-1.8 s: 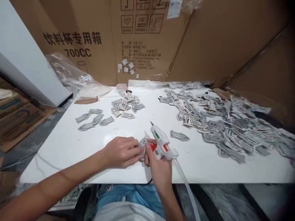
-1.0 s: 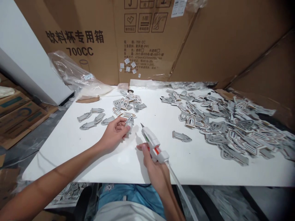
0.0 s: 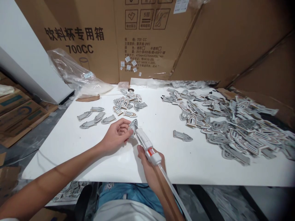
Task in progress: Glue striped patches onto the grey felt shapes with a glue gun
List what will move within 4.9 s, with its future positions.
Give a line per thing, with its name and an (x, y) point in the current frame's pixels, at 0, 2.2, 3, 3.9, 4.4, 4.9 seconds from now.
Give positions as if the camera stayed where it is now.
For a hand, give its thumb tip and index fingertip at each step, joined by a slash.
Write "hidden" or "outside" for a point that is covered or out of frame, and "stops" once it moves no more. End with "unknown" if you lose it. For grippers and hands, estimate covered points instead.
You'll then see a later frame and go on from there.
white hot glue gun: hidden (152, 146) (145, 147) (145, 147) (147, 146) (153, 144)
stack of grey felt shapes: (133, 128) (124, 124) (128, 131) (128, 132) (128, 129) (130, 129)
left hand: (136, 129)/(132, 126) (131, 123)/(128, 120) (133, 127)/(128, 126) (133, 127)/(127, 127) (132, 126)/(127, 126) (132, 125)/(130, 123)

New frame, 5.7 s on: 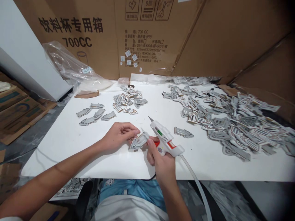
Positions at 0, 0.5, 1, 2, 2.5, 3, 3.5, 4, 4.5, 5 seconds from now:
stack of grey felt shapes: (139, 142) (141, 140) (136, 126) (143, 139) (142, 139) (143, 140) (146, 140) (145, 140) (144, 140) (143, 139)
left hand: (140, 131)/(139, 134) (140, 137)/(138, 130) (137, 131)/(139, 124) (141, 132)/(141, 131) (117, 138)/(117, 132) (124, 119)/(127, 122) (135, 137)/(145, 138) (135, 138)/(146, 140) (135, 141)/(146, 139) (143, 138)/(141, 137)
right hand: (149, 138)/(148, 140) (150, 137)/(149, 140) (156, 136)/(153, 136) (150, 137)/(150, 138) (149, 138)/(150, 138) (153, 137)/(151, 137) (154, 137)/(151, 137) (152, 137)/(153, 139) (152, 137)/(153, 138) (153, 137)/(151, 137)

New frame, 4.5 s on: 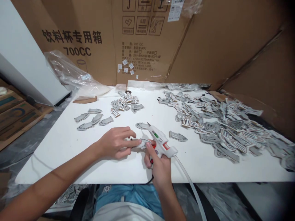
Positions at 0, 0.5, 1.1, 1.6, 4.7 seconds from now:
white hot glue gun: (161, 142) (161, 142) (148, 145) (146, 146) hidden
stack of grey felt shapes: (141, 144) (139, 143) (132, 127) (132, 128) (128, 131)
left hand: (132, 144)/(142, 143) (139, 142)/(137, 141) (135, 129)/(131, 126) (135, 130)/(131, 127) (132, 128)/(131, 122)
right hand: (148, 141)/(149, 142) (148, 141)/(147, 141) (140, 146)/(136, 150) (138, 145)/(137, 152) unknown

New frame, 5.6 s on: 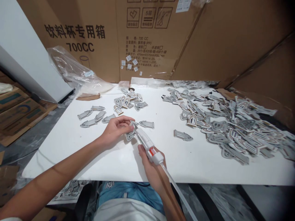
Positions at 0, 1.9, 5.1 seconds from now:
white hot glue gun: (148, 145) (149, 144) (164, 143)
stack of grey felt shapes: (131, 131) (131, 130) (144, 145)
left hand: (136, 127)/(134, 121) (135, 126)/(133, 121) (128, 170)/(127, 150)
right hand: (139, 144)/(141, 155) (141, 143)/(141, 153) (152, 142)/(150, 150)

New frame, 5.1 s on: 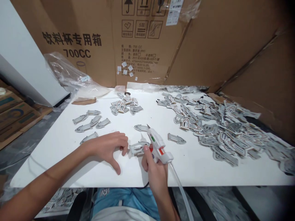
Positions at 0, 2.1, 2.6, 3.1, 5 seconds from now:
white hot glue gun: (158, 146) hidden hidden (156, 144) (144, 149)
stack of grey felt shapes: (138, 149) (137, 147) (138, 147) (138, 147) (130, 131)
left hand: (122, 175)/(122, 154) (139, 145)/(129, 145) (137, 145)/(129, 148) (139, 146)/(138, 141) (134, 133)/(127, 134)

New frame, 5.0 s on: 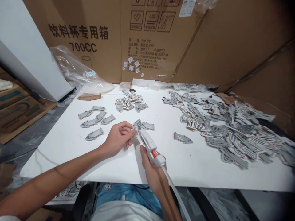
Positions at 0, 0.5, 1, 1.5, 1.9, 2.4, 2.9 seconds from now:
white hot glue gun: (150, 147) (151, 148) (153, 148) (156, 150) (152, 150) (148, 148) (148, 149)
stack of grey felt shapes: (136, 128) (134, 126) (132, 121) (128, 124) (132, 131) (133, 132) (133, 132)
left hand: (140, 131)/(133, 131) (133, 128)/(133, 128) (134, 124)/(129, 125) (135, 125)/(130, 120) (135, 126)/(133, 122) stops

